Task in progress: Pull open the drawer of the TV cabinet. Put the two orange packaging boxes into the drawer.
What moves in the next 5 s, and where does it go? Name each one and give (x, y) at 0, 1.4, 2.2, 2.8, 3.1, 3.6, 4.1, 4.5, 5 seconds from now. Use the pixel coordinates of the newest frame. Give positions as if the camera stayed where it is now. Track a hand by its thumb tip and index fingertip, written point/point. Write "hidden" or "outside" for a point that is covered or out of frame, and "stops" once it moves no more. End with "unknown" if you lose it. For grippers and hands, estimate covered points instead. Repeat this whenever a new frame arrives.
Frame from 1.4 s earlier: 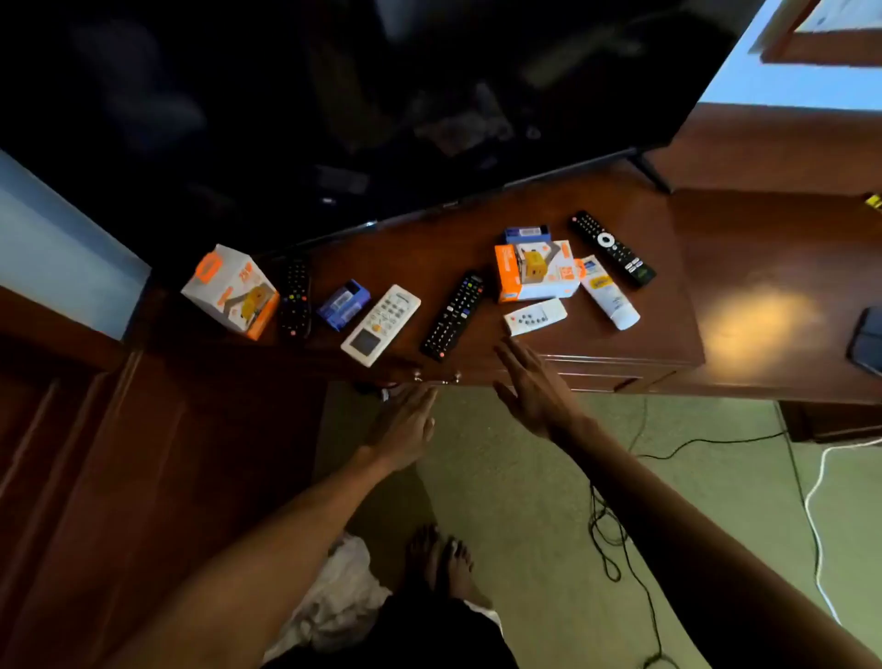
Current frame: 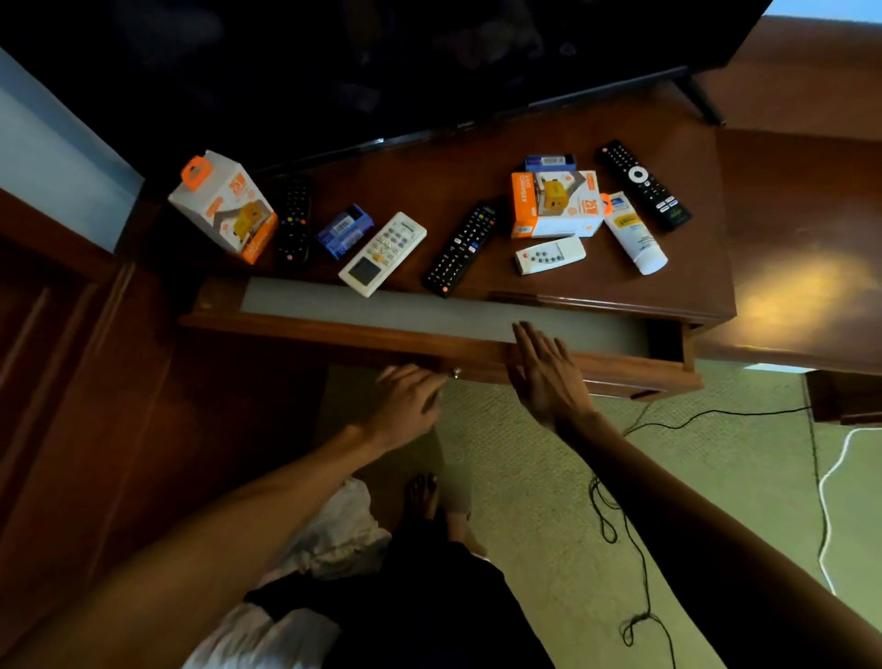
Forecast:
wooden drawer: (441, 338) (430, 386) (437, 380) stops
orange and white charger box: (225, 208) (225, 208) (230, 205) (392, 142) (477, 134) (500, 139) (495, 134) (520, 113) (587, 304)
orange and white charger box: (557, 203) (557, 203) (557, 203) (557, 203) (557, 203) (555, 204) (555, 190) (594, 159) (670, 329)
left hand: (438, 396)/(445, 377) (421, 469)/(420, 430) (223, 219)/(165, 162) (382, 127)/(365, 63) (483, 111)/(469, 42) (516, 109)/(505, 46) (515, 100)/(503, 41) (529, 70)/(524, 10) (603, 269)/(615, 231)
right hand: (510, 368)/(521, 327) (496, 437)/(507, 432) (308, 228)/(328, 213) (509, 178)/(543, 170) (571, 199)/(626, 193) (567, 202)/(619, 193) (567, 192)/(606, 164) (613, 154)/(640, 121) (699, 312)/(699, 282)

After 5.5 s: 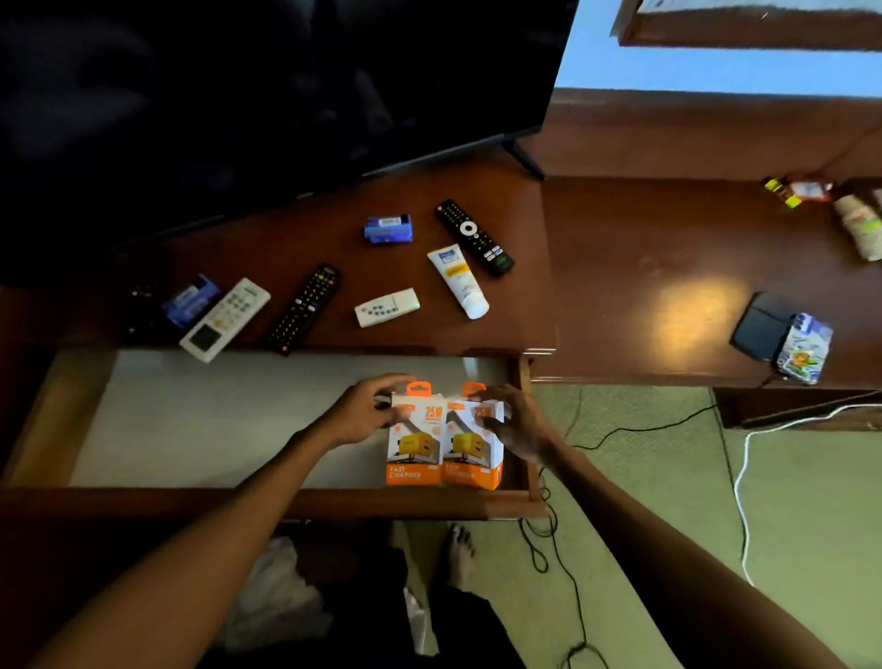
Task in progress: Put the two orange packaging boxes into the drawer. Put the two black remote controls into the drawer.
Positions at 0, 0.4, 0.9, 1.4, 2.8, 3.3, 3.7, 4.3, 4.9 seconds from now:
orange and white charger box: (415, 437) (420, 447) (432, 447) stops
black remote control: (303, 309) (303, 309) (303, 309) (303, 309) (378, 212) (331, 246) (288, 384) (296, 430) (316, 437)
black remote with silver ring: (474, 236) (474, 236) (474, 236) (474, 236) (461, 224) (424, 248) (372, 380) (357, 430) (380, 434)
left hand: (406, 411)/(413, 379) (412, 419)/(416, 393) (422, 426)/(429, 408) (425, 423)/(428, 393) (391, 207)/(394, 178) (352, 238)/(345, 204) (310, 366)/(302, 327) (313, 403)/(307, 379) (317, 436)/(324, 385)
right hand: (479, 418)/(474, 402) (481, 427)/(473, 408) (479, 431)/(481, 407) (476, 438)/(481, 410) (451, 228)/(460, 199) (402, 244)/(418, 199) (346, 383)/(354, 335) (339, 422)/(354, 375) (371, 425)/(385, 380)

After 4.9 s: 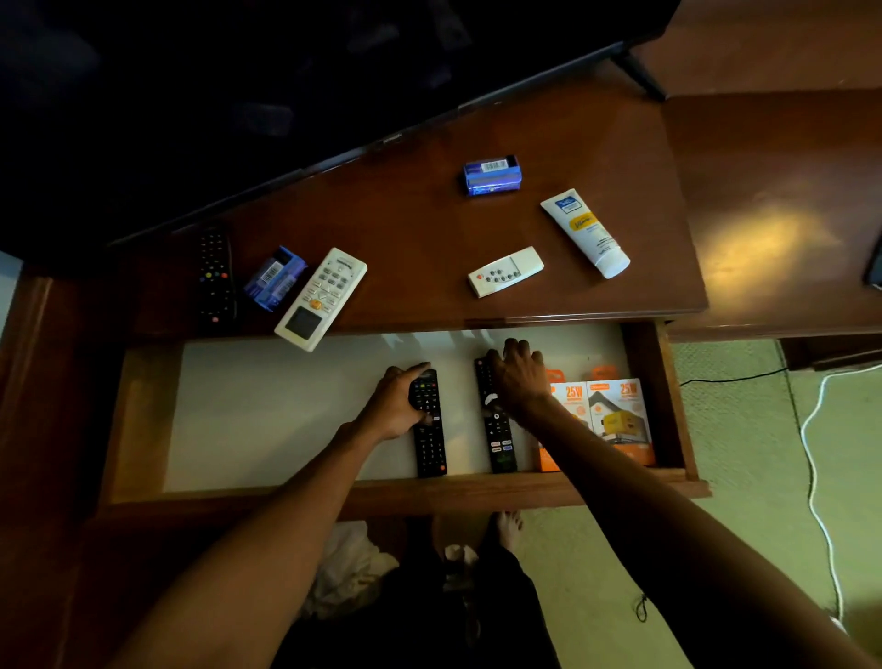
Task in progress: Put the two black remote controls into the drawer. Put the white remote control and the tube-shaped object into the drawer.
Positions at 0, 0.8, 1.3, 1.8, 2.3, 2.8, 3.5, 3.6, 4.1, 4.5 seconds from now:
black remote control: (429, 422) (494, 421) stops
black remote with silver ring: (495, 414) (521, 413) stops
small white remote: (506, 272) (506, 272) (506, 272) (506, 272) (515, 267) (480, 272) (379, 399) (376, 398) (374, 430) (401, 433)
white cream tube: (586, 233) (586, 233) (586, 233) (588, 234) (569, 227) (560, 260) (448, 389) (438, 392) (439, 416) (457, 427)
left hand: (432, 422)/(426, 364) (496, 422)/(487, 362) (497, 394)/(482, 355) (529, 300)/(521, 263) (519, 278)/(533, 237) (492, 285)/(492, 244) (383, 409)/(377, 375) (378, 407)/(372, 371) (377, 416)/(370, 383) (399, 434)/(396, 394)
right hand: (488, 405)/(495, 354) (520, 405)/(517, 353) (529, 391)/(525, 350) (606, 272)/(612, 242) (572, 239)/(591, 186) (574, 293)/(582, 235) (454, 426)/(448, 376) (441, 428)/(434, 381) (420, 412)/(424, 364) (445, 440)/(441, 386)

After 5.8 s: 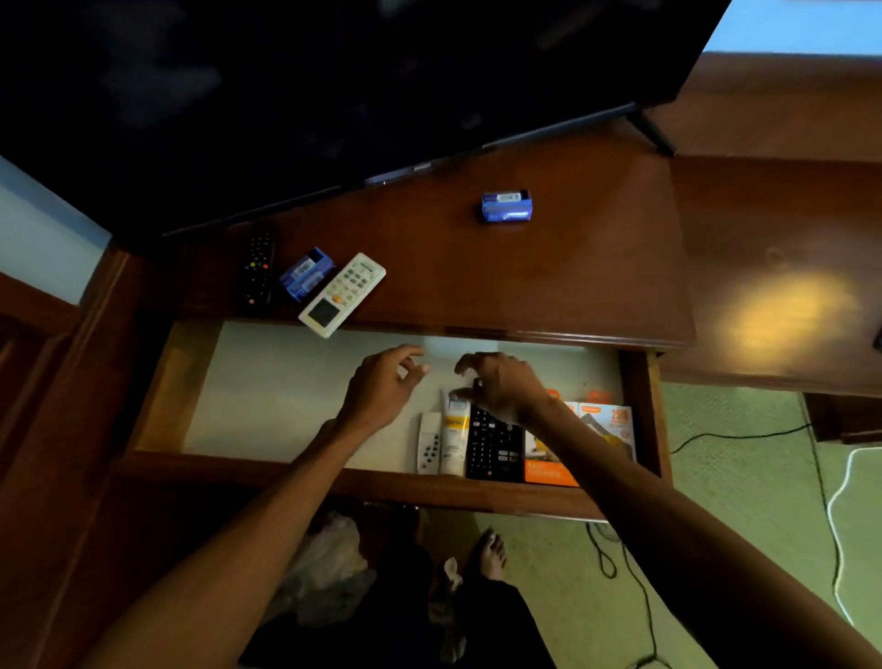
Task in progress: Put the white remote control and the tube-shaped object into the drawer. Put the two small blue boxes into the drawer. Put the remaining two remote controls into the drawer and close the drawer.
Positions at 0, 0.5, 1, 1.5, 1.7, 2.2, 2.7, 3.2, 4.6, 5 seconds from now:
small blue box: (506, 207) (506, 207) (482, 215) (382, 220) (378, 234) (393, 298) (394, 396) (380, 417) (395, 446) (395, 446)
small blue box: (306, 273) (306, 273) (306, 273) (308, 271) (315, 270) (325, 283) (336, 391) (343, 414) (363, 445) (363, 445)
left hand: (425, 366)/(422, 352) (450, 216)/(448, 203) (413, 209)/(414, 192) (301, 279)/(302, 247) (303, 280)/(313, 252) (326, 295)/(327, 253) (336, 397)/(338, 366) (331, 419)/(342, 386) (263, 333)/(266, 321) (260, 273)/(228, 245)
right hand: (452, 393)/(459, 369) (498, 230)/(505, 184) (481, 222)/(483, 189) (373, 235)/(373, 191) (369, 245)/(368, 201) (378, 311)/(389, 269) (378, 404)/(395, 374) (377, 429)/(389, 395) (332, 311)/(349, 293) (299, 288)/(372, 251)

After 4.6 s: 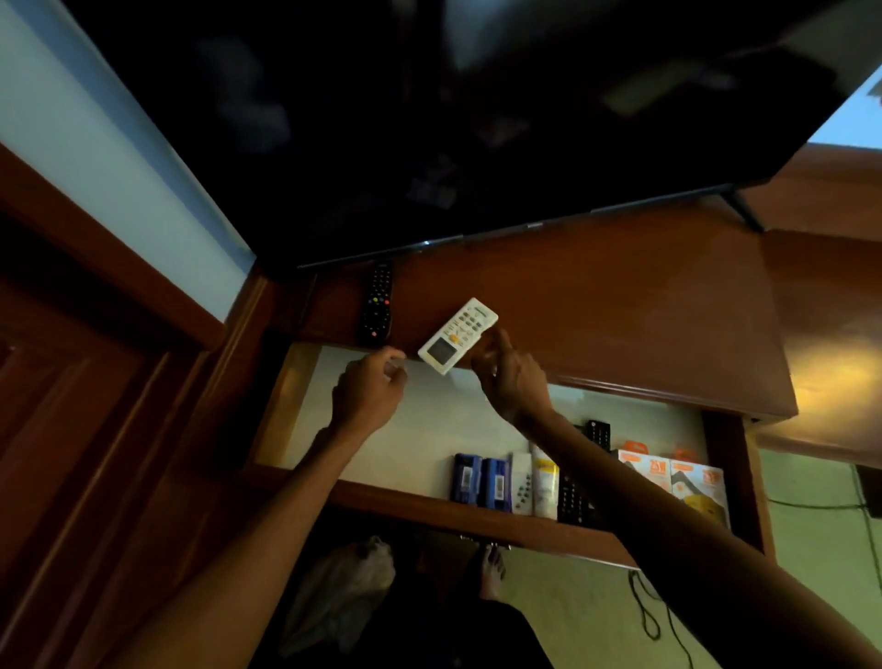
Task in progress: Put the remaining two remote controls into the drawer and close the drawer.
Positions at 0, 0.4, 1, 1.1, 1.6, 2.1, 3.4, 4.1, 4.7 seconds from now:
wooden drawer: (503, 455) (503, 455) (503, 455) (503, 455) (503, 455) (503, 455) (503, 455) (507, 458) (510, 403)
rounded black remote with colored buttons: (376, 302) (379, 299) (385, 325) (389, 346) (388, 422) (391, 431) (407, 443) (423, 438) hidden
white remote with display: (458, 335) (451, 335) (439, 358) (438, 377) (442, 442) (427, 440) (440, 453) stops
left hand: (402, 368)/(402, 357) (393, 310)/(363, 281) (396, 345)/(382, 302) (395, 368)/(386, 320) (392, 445)/(388, 396) (397, 443)/(388, 403) (425, 435)/(423, 407) (440, 534)/(455, 469) (456, 419)/(469, 346)
right hand: (471, 355)/(483, 338) (427, 327)/(491, 299) (423, 374)/(457, 314) (424, 392)/(451, 327) (426, 456)/(451, 399) (412, 449)/(439, 401) (473, 459)/(485, 434) (572, 558)/(568, 476) (577, 451)/(599, 357)

